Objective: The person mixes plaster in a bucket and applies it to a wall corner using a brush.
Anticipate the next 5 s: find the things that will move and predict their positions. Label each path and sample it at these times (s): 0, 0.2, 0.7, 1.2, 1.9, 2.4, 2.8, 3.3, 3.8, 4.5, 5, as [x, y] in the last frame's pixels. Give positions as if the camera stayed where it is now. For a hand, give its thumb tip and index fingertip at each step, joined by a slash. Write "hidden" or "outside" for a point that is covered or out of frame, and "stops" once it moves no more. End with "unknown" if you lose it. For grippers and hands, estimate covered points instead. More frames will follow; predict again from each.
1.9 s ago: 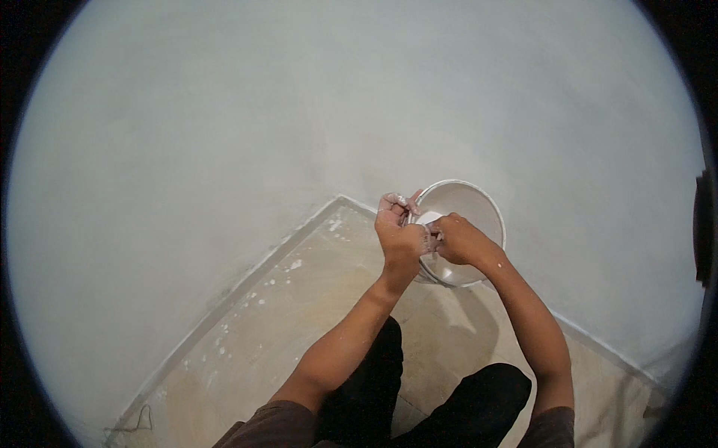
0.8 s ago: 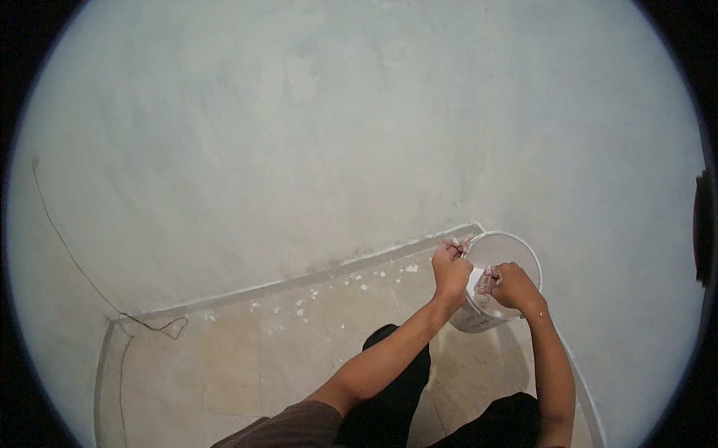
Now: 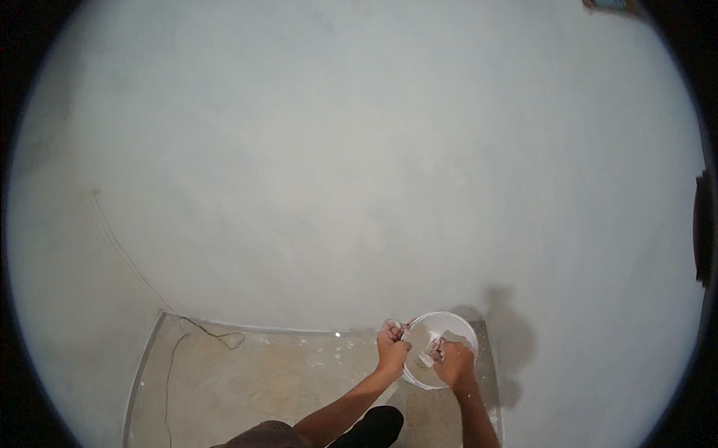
white plastic bucket: [439, 349] [458, 327] [455, 214] [401, 116] [381, 142] [355, 143] [353, 135] [367, 138] [364, 163] [374, 178] [381, 173]
wooden-handled paintbrush: [433, 351] [470, 330] [476, 197] [420, 131] [376, 140] [353, 163] [365, 158] [424, 154] [420, 151] [449, 124] [443, 62]
left hand: [411, 348]/[402, 331] [422, 330]/[408, 309] [422, 234]/[393, 201] [364, 115]/[358, 134] [323, 140]/[332, 188] [297, 143]/[312, 180] [304, 135]/[322, 165] [304, 142]/[326, 166] [301, 173]/[310, 202] [307, 183]/[308, 212] [309, 181]/[316, 212]
right hand: [434, 356]/[441, 349] [469, 331]/[476, 327] [486, 197]/[490, 195] [432, 133]/[439, 127] [389, 142]/[381, 134] [365, 169]/[355, 163] [366, 159]/[371, 160] [458, 135]/[451, 152] [458, 141]/[449, 151] [481, 120]/[472, 127] [465, 76]/[447, 60]

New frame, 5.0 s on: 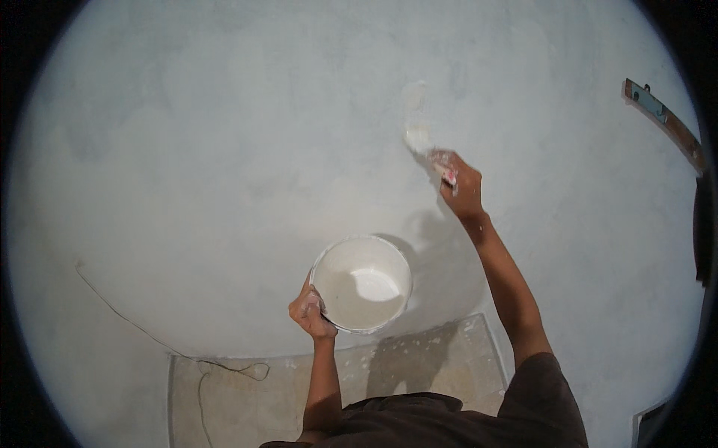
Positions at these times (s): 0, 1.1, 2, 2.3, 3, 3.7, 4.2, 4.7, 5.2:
white plastic bucket: [361, 283] [361, 287] [359, 285] [357, 286] [356, 283] [354, 285] [350, 280] [348, 280] [346, 276]
wooden-handled paintbrush: [431, 155] [427, 67] [419, 206] [418, 158] [403, 154] [396, 187] [396, 226] [395, 234] [341, 277]
right hand: [447, 173]/[436, 158] [444, 91]/[429, 77] [425, 214]/[421, 211] [433, 162]/[422, 157] [413, 164]/[404, 158] [407, 191]/[399, 187] [406, 234]/[399, 229] [403, 236]/[400, 231] [344, 281]/[340, 271]

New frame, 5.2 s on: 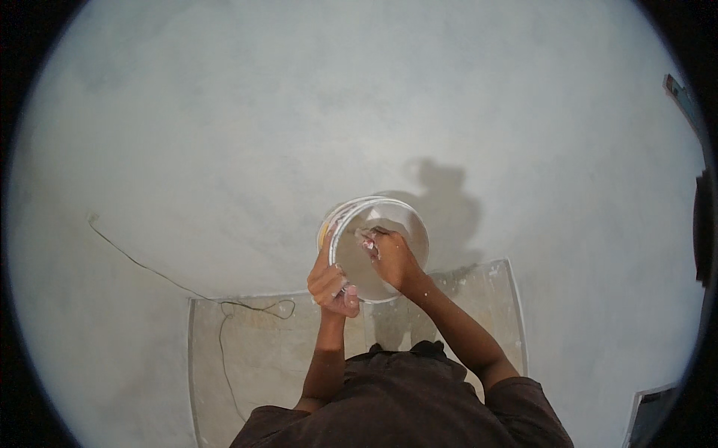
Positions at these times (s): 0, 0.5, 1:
wooden-handled paintbrush: [367, 239] [383, 237] [352, 261]
right hand: [371, 244]/[366, 232] [386, 246]/[382, 237] [358, 262]/[353, 255]

